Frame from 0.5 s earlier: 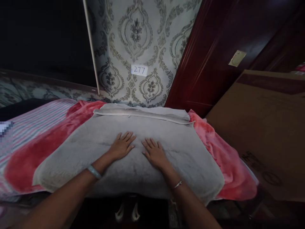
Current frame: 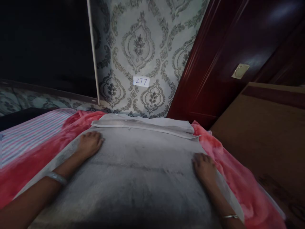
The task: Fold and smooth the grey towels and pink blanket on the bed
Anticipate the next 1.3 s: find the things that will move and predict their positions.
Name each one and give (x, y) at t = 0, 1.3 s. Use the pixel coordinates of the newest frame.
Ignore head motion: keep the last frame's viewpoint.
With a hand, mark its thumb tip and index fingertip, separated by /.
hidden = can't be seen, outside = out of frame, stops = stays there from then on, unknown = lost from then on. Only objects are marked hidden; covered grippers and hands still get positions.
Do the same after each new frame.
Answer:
left hand: (102, 140)/(101, 136) (106, 120)/(103, 118)
right hand: (194, 160)/(194, 155) (186, 138)/(187, 137)

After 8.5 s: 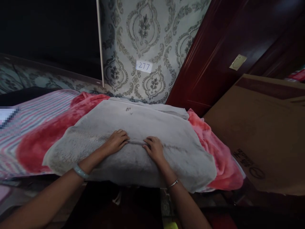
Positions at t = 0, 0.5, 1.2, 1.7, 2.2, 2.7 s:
right hand: (143, 145)/(142, 141) (145, 143)/(143, 142) (174, 149)/(172, 144) (172, 149)/(169, 145) (173, 146)/(170, 145) (194, 150)/(189, 148)

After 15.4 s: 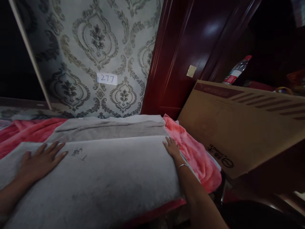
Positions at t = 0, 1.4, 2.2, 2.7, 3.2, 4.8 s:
grey towel: (98, 178) (98, 178) (100, 197) (99, 198) (118, 189) (124, 176)
left hand: (63, 154)/(64, 142) (15, 178)/(21, 164) outside outside (67, 169)/(73, 160) unknown
right hand: (164, 141)/(166, 137) (150, 158)/(150, 149) (150, 158)/(150, 150) (149, 158)/(150, 150) (132, 154)/(130, 149) (138, 165)/(135, 155)

